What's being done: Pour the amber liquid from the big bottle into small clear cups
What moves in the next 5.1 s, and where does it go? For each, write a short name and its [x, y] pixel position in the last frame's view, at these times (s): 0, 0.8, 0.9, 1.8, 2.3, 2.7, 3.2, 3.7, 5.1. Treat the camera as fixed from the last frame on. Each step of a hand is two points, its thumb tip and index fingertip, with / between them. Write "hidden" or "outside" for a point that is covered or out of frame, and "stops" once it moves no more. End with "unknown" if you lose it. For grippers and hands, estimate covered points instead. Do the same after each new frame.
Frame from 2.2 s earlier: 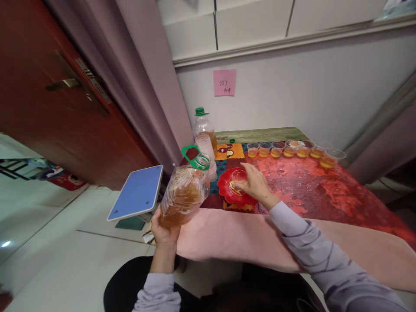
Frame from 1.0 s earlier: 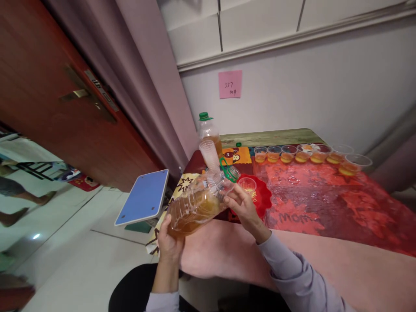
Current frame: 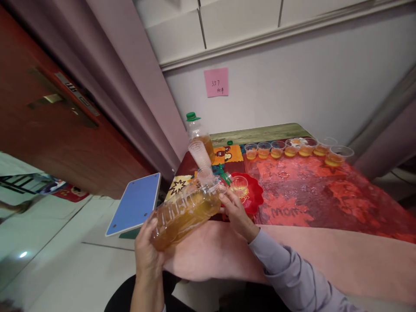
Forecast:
left hand: [158, 218]/[157, 211] [159, 215]/[156, 209] [160, 214]/[156, 208] [164, 211]/[158, 206] stops

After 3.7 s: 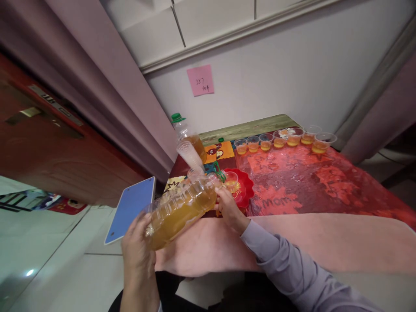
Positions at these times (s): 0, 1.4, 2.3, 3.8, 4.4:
big open bottle with green handle: [182, 211] [183, 211] [186, 207] [174, 207] [172, 210]
small clear plastic cup: [231, 182] [231, 182] [231, 182] [228, 181] [277, 145]
right hand: [213, 187]/[208, 185] [213, 188]/[207, 187] [212, 188]/[209, 180] [227, 186]/[231, 175] [270, 150]/[278, 142]

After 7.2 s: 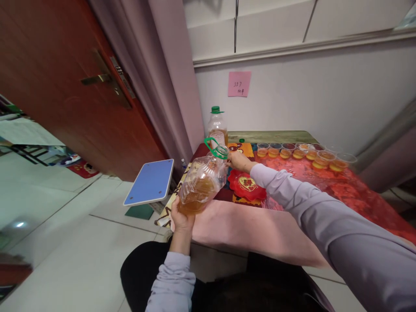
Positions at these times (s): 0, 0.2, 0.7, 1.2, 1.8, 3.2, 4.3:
left hand: [178, 196]/[182, 194] [178, 196]/[182, 194] [178, 196]/[183, 192] [177, 196]/[183, 192] [178, 196]/[182, 191] [182, 187]/[181, 183] [183, 184]/[178, 182]
right hand: [225, 165]/[226, 164] [224, 163]/[226, 162] [250, 173]/[250, 174] [252, 179]/[251, 174] [227, 181]/[227, 166] [233, 178]/[232, 169] [234, 177]/[230, 171]

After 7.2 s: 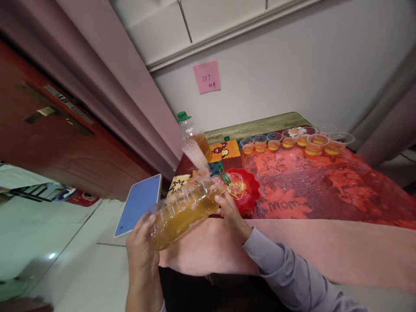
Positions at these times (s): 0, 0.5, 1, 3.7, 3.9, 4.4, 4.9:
big open bottle with green handle: [185, 212] [186, 212] [186, 212] [186, 210] [188, 207] [181, 210] [177, 214]
left hand: [157, 215]/[152, 210] [157, 215]/[155, 209] [157, 215]/[155, 209] [158, 214]/[155, 209] [158, 215]/[157, 210] [155, 228]/[161, 223] [154, 231]/[161, 223]

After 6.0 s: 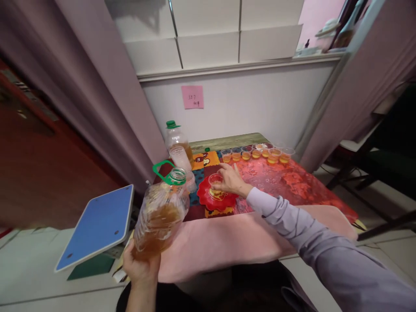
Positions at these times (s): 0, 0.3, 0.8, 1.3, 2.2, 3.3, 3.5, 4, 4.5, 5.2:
big open bottle with green handle: [161, 218] [159, 219] [156, 222] [159, 221] [167, 216] [167, 215] [166, 214] [164, 215] [164, 216] [169, 215]
small clear plastic cup: [216, 183] [241, 160] [260, 156] [261, 157] stops
right hand: [212, 187]/[217, 177] [237, 162]/[243, 156] [256, 156]/[262, 153] [257, 156]/[264, 152] [190, 186]/[190, 186] [223, 186]/[221, 186] [224, 189]/[222, 187] [193, 191]/[190, 186] unknown

